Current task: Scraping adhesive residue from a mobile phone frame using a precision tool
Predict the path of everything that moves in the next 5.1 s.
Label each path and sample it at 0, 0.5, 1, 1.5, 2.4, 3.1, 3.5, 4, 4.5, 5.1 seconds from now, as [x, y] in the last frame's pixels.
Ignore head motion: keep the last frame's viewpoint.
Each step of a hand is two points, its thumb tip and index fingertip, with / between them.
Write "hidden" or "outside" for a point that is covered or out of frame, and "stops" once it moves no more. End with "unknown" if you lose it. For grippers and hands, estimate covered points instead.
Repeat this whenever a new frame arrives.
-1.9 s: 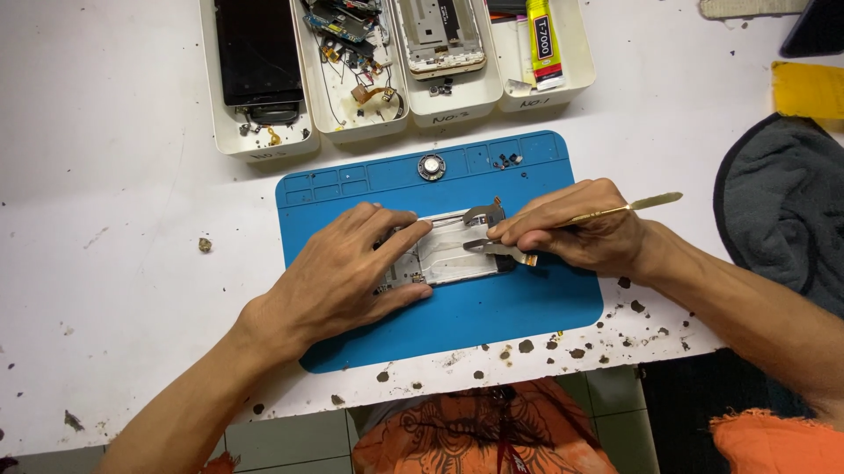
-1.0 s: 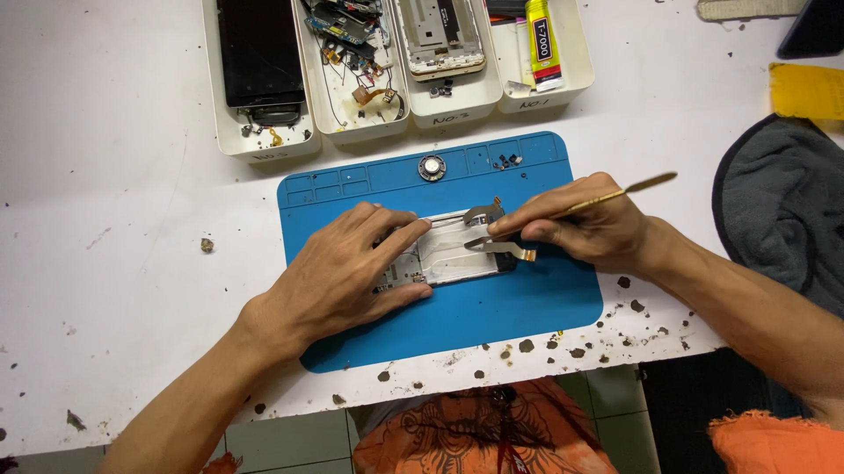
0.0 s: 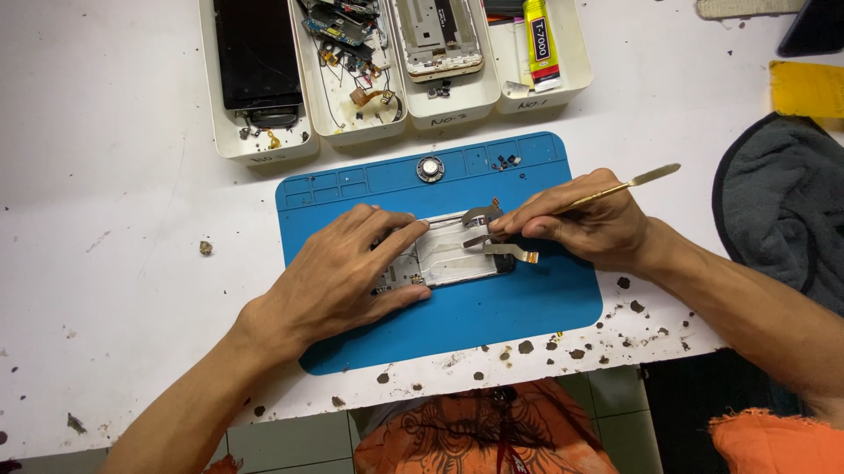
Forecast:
gold metal scraping tool: [574, 204] [574, 230] [573, 221] [576, 209] [571, 222] [568, 205] [568, 203] [570, 187] [569, 209] [569, 206]
right hand: [524, 232]/[507, 226] [515, 260]/[502, 243] [522, 253]/[504, 237] [524, 232]/[509, 226] [517, 248]/[501, 234] [519, 228]/[503, 224] [520, 228]/[504, 224] [524, 208]/[508, 213] [518, 237]/[500, 230] [522, 237]/[504, 230]

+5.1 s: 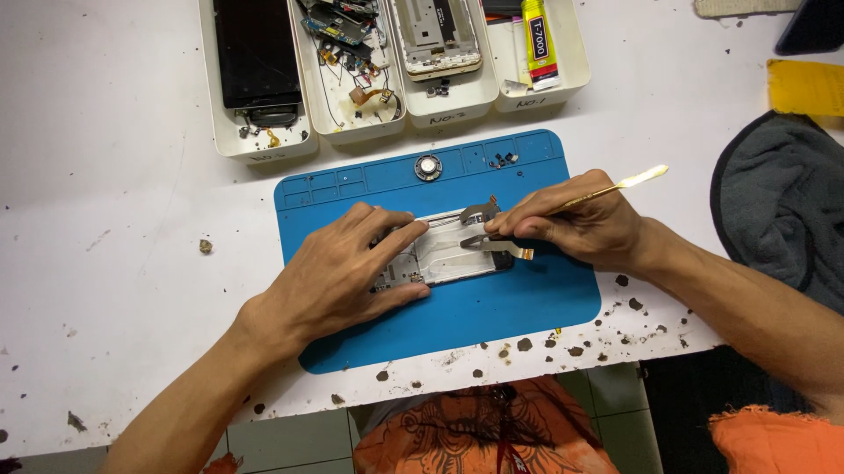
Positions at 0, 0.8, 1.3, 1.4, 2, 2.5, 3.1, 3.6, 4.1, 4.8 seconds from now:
gold metal scraping tool: [567, 204] [570, 203] [569, 205] [570, 207] [572, 199] [570, 229] [570, 219] [571, 211] [567, 163] [567, 152]
right hand: [520, 235]/[503, 228] [524, 230]/[507, 226] [521, 232]/[503, 224] [522, 235]/[502, 223] [522, 226]/[504, 219] [511, 261]/[499, 237] [516, 250]/[501, 231] [514, 236]/[500, 223] [532, 168]/[518, 188] [561, 130]/[535, 167]

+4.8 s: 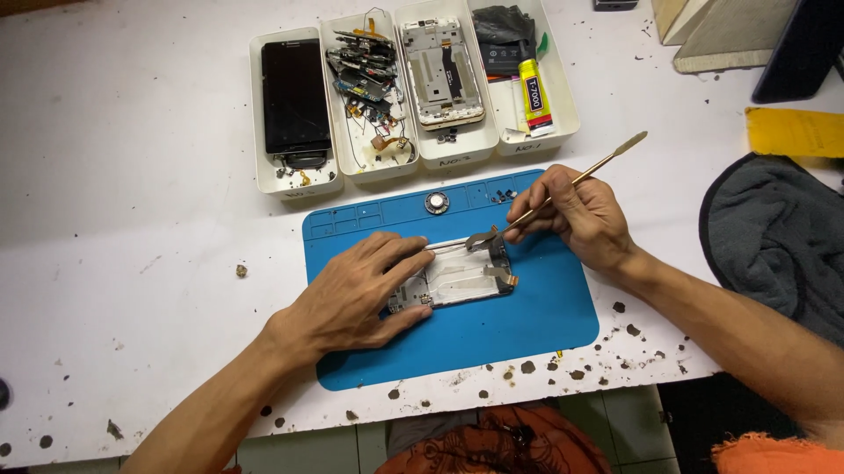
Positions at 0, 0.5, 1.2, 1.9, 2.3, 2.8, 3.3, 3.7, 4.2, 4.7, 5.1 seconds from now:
gold metal scraping tool: [562, 191] [562, 194] [553, 211] [554, 229] [552, 223] [544, 209] [556, 235] [559, 231] [561, 241] [558, 242] [560, 248]
left hand: [431, 307]/[439, 255] [431, 306]/[445, 266] [429, 309]/[436, 260] [429, 308]/[426, 249] stops
right hand: [556, 172]/[535, 204] [537, 192]/[533, 204] [506, 229]/[499, 227] [514, 229]/[503, 244] [507, 236]/[495, 244] [508, 214]/[496, 237] [515, 230]/[500, 246] [517, 234]/[503, 253] [517, 237]/[501, 254] [515, 247]/[499, 259] [510, 252]/[499, 262]

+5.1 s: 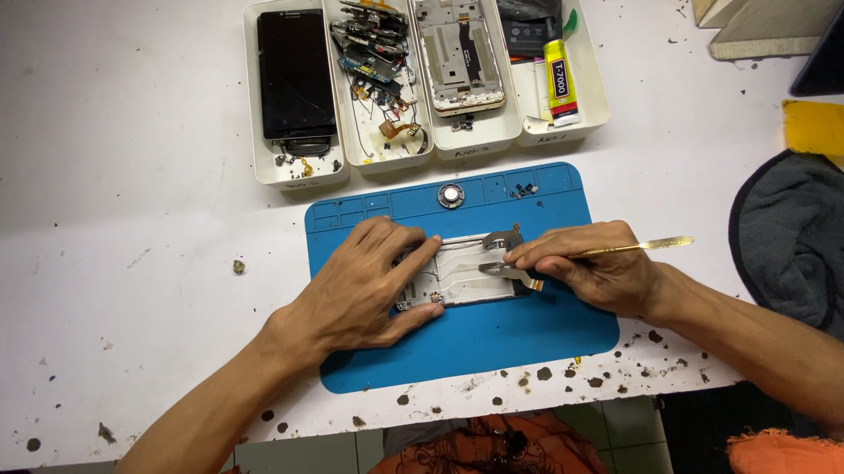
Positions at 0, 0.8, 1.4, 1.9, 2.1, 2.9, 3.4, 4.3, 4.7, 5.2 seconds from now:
gold metal scraping tool: [588, 253] [589, 256] [591, 244] [587, 266] [589, 250] [588, 264] [589, 264] [588, 272] [593, 255] [586, 256]
right hand: [533, 256]/[519, 265] [534, 258]/[520, 267] [541, 247]/[524, 259] [532, 269]/[516, 273] [538, 256]/[522, 265] [534, 269]/[517, 273] [534, 270]/[517, 274] [534, 284]/[517, 283] [540, 264]/[524, 269] [532, 264]/[518, 270]

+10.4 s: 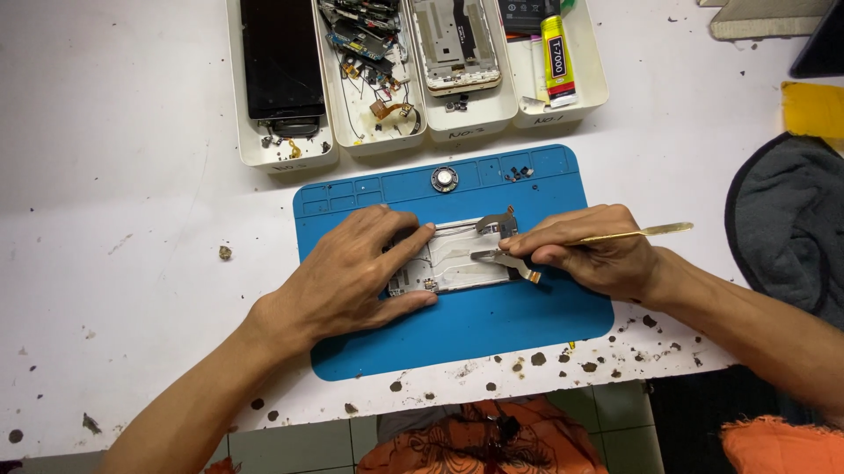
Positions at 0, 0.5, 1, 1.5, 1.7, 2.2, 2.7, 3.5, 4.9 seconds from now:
gold metal scraping tool: [584, 240] [580, 256] [581, 259] [585, 235] [582, 244] [584, 231] [582, 219] [582, 222] [584, 236]
right hand: [531, 250]/[515, 252] [525, 267]/[506, 259] [524, 269]/[506, 263] [531, 242]/[514, 244] [527, 249]/[510, 248] [532, 237]/[514, 242] [530, 227]/[509, 234] [532, 230]/[513, 235] [533, 247]/[512, 250]

